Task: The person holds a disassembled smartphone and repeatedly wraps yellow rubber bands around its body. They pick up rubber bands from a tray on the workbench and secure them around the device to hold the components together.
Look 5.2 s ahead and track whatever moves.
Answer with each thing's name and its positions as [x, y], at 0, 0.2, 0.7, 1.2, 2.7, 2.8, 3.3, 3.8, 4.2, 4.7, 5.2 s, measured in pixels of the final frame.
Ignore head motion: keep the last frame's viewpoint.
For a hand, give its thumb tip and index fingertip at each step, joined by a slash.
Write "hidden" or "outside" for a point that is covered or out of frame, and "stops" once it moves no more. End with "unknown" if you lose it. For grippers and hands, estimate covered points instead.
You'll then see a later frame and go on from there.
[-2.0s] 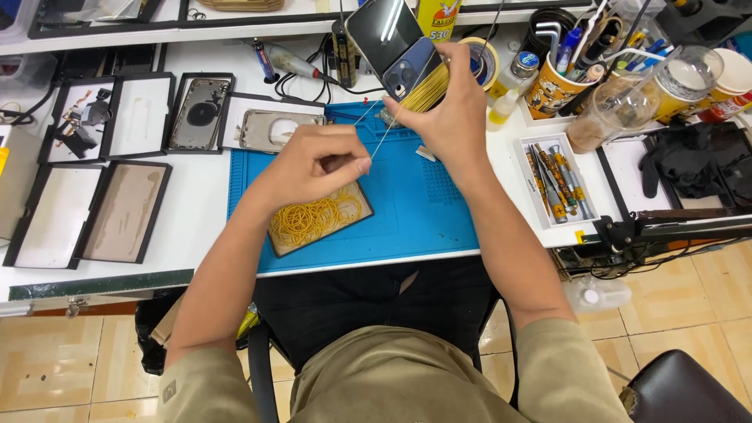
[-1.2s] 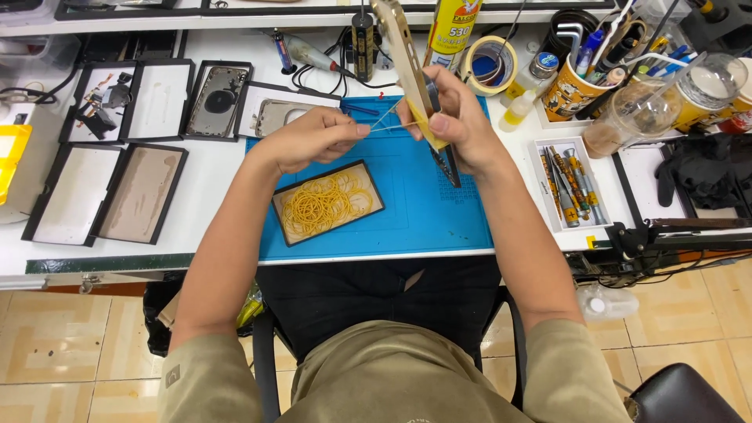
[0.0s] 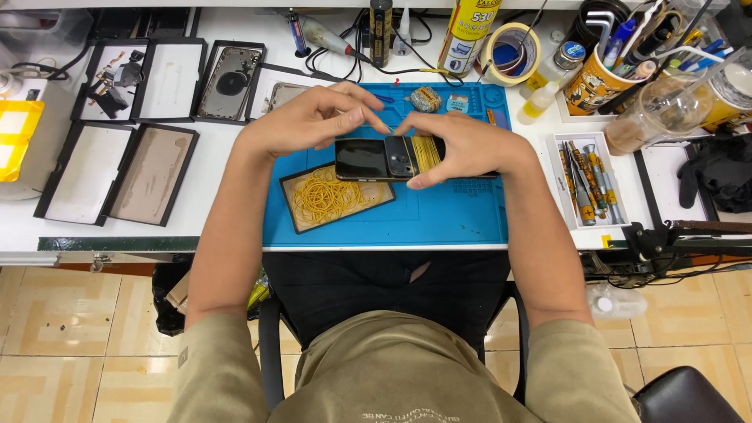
two smartphones bound with yellow rubber bands: [408, 157] [413, 139] [412, 91] [451, 63] [419, 83] [417, 85] [408, 66] [415, 63] [413, 66] [412, 65] [443, 81]
yellow rubber band: [391, 132] [393, 116] [416, 99] [413, 93] [410, 100] [409, 100] [408, 70] [412, 68] [412, 71] hidden hidden
left hand: [364, 107]/[383, 125] [353, 102]/[377, 111] [413, 139]/[430, 126] [397, 107]/[396, 118] [398, 111]/[402, 75] [394, 112]/[400, 81] [381, 82]/[380, 78] [385, 87]/[384, 80] [386, 91]/[387, 85] [379, 94]/[366, 62] [361, 179]/[364, 165]
right hand: [408, 192]/[395, 134] [415, 171]/[404, 115] [400, 120]/[420, 62] [419, 88]/[465, 44] [393, 121]/[436, 68] [391, 124]/[430, 70] [386, 114]/[434, 53] [388, 111]/[445, 47] [387, 112]/[441, 56] [392, 110]/[438, 51] [448, 89]/[419, 53]

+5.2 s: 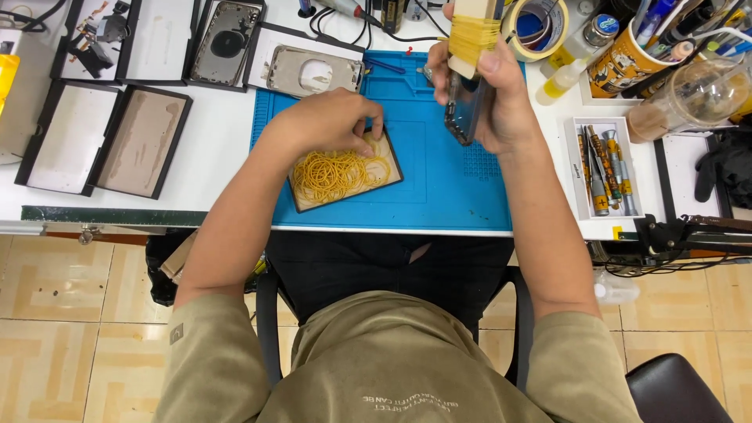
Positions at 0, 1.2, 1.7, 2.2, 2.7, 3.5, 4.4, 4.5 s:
two smartphones bound with yellow rubber bands: [472, 49] [413, 114] [418, 111] [441, 84] [487, 44] [478, 28] [420, 137] [404, 143]
yellow rubber band: hidden [405, 64] [387, 54] [397, 39] [442, 62] [427, 70] [392, 81] [394, 91]
left hand: [369, 156]/[373, 141] [398, 54]/[392, 44] [376, 29]/[367, 26] [347, 11]/outside [427, 85]/[428, 86] [415, 89]/[382, 110] [367, 11]/[362, 68] [371, 22]/[390, 68]
right hand: [480, 58]/[446, 15] [404, 154]/[395, 66] [413, 155]/[400, 74] [422, 115]/[436, 59] [447, 74]/[499, 3] [443, 68]/[502, 1] [448, 192]/[414, 120] [420, 194]/[401, 124]

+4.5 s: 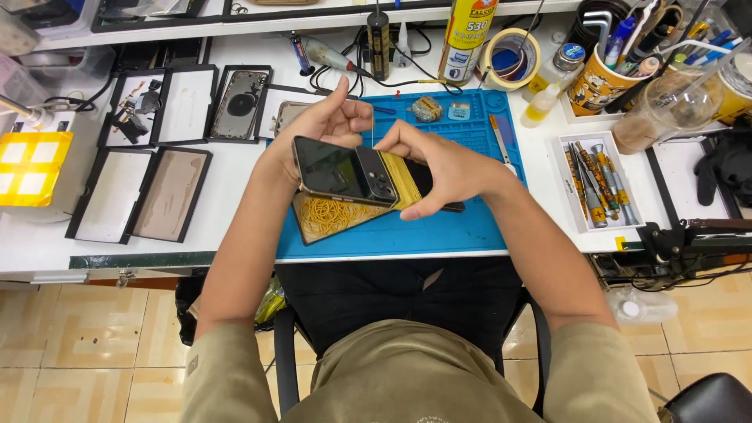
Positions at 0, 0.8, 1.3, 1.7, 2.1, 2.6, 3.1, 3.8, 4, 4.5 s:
two smartphones bound with yellow rubber bands: [382, 176] [403, 164] [402, 108] [404, 98] [415, 87] [420, 90] [415, 88] [429, 93] [440, 87] [417, 96]
yellow rubber band: [372, 133] [370, 142] [388, 91] [407, 99] [411, 93] [418, 97] hidden hidden hidden hidden
left hand: [346, 81]/[367, 115] [362, 142]/[371, 142] [363, 101]/[369, 99] [391, 114]/[390, 105] [392, 114]/[388, 103] [394, 116]/[394, 110] [383, 122]/[387, 118] outside [485, 210]/[496, 192] [434, 115]/[434, 103]
right hand: [400, 220]/[379, 160] [413, 196]/[393, 144] [393, 144]/[412, 78] [387, 131]/[420, 72] [393, 122]/[437, 66] [393, 124]/[442, 78] [396, 119]/[421, 59] [456, 88]/[402, 97] [483, 64]/[408, 102] [444, 104]/[401, 98]

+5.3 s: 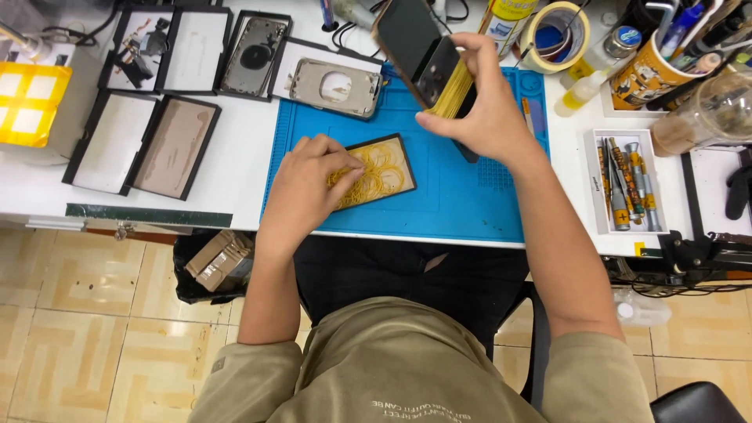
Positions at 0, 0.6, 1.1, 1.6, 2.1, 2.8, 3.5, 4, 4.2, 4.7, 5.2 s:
two smartphones bound with yellow rubber bands: [444, 76] [435, 84] [427, 111] [428, 110] [426, 117] [468, 55] [467, 58] [413, 127] [415, 147] [442, 88] [463, 58]
yellow rubber band: hidden [338, 82] [415, 49] [417, 60] [396, 68] [452, 103] [431, 81] [407, 92] [391, 101] [436, 74] [430, 76]
left hand: [361, 173]/[361, 165] [339, 91]/[336, 95] [406, 56]/[406, 56] [401, 69]/[407, 62] [331, 16]/[333, 41] [446, 141]/[462, 137] [411, 77]/[380, 103] [391, 47]/[431, 74] [374, 53]/[417, 101] [411, 95]/[417, 90] [416, 79]/[410, 70]
right hand: [417, 115]/[448, 43] [419, 126]/[444, 31] [423, 153]/[452, 76] [422, 149]/[429, 51] [425, 158]/[422, 87] [439, 86]/[488, 21] [447, 90]/[477, 34] [420, 170]/[411, 94] [427, 181]/[398, 128] [427, 123]/[453, 60] [430, 94]/[489, 32]

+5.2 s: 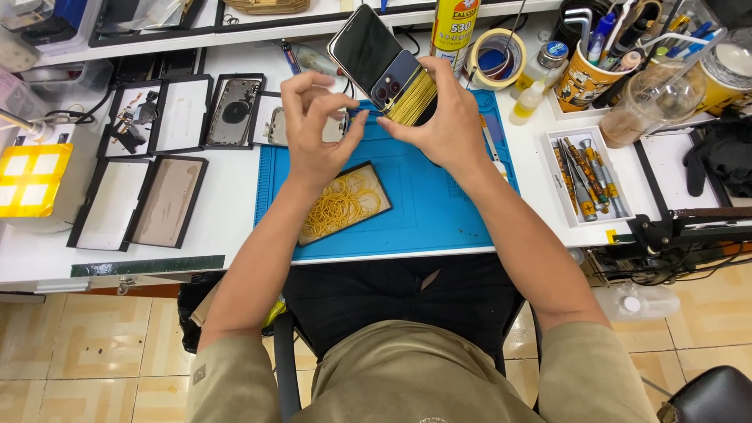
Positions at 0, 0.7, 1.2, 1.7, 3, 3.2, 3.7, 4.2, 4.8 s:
two smartphones bound with yellow rubber bands: [403, 87] [407, 87] [405, 88] [409, 86] [412, 101] [397, 102] [390, 101] [369, 153] [377, 151]
yellow rubber band: [374, 106] [404, 95] [402, 97] hidden hidden hidden hidden hidden hidden
yellow rubber band: hidden hidden hidden hidden hidden hidden [332, 189] [347, 110] [347, 112]
left hand: [364, 110]/[355, 104] [375, 121]/[382, 118] [377, 125]/[382, 122] [377, 125]/[386, 119] [339, 195]/[339, 192] [333, 206]/[331, 194] [335, 189]/[335, 188] [343, 105]/[342, 105] [322, 92]/[323, 99]
right hand: [380, 121]/[420, 63] [383, 118]/[425, 72] [380, 122]/[424, 74] [384, 118]/[427, 72] [409, 85]/[393, 99] [391, 114]/[390, 78] [377, 136]/[394, 67] [369, 189]/[360, 92] [379, 185]/[368, 129]

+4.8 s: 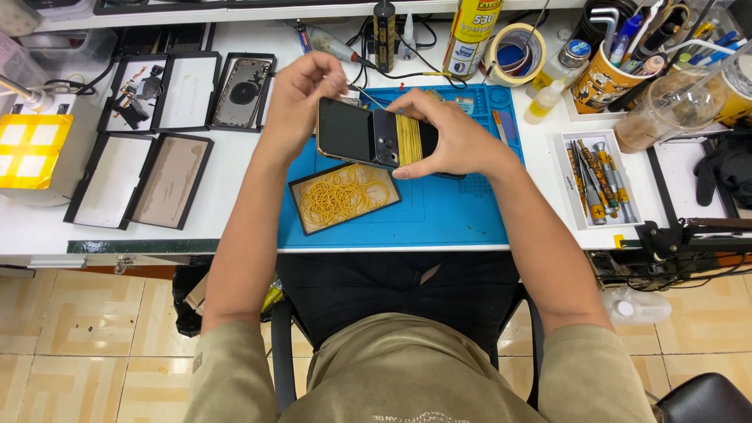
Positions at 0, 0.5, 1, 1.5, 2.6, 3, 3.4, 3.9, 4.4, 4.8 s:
two smartphones bound with yellow rubber bands: [396, 139] [430, 73] [450, 60] [447, 60] [414, 124] [419, 86] [428, 75] [429, 78] [426, 83] [435, 73]
yellow rubber band: [368, 96] [410, 116] [399, 96] [390, 98] [387, 104] [418, 89] [406, 88] [425, 84] [421, 90] hidden
left hand: [344, 73]/[344, 80] [404, 136]/[402, 136] [385, 109]/[381, 113] [367, 86]/[334, 121] [353, 112]/[325, 151] [398, 115]/[410, 105] [383, 95]/[381, 90] [392, 108]/[400, 104] [392, 111]/[398, 106] [362, 142]/[356, 134]
right hand: [396, 174]/[388, 115] [406, 104]/[451, 55] [422, 86]/[469, 40] [424, 88]/[462, 42] [414, 156]/[411, 105] [396, 119]/[430, 69] [404, 107]/[443, 44] [402, 108]/[447, 64] [398, 111]/[442, 71] [416, 88]/[444, 45]

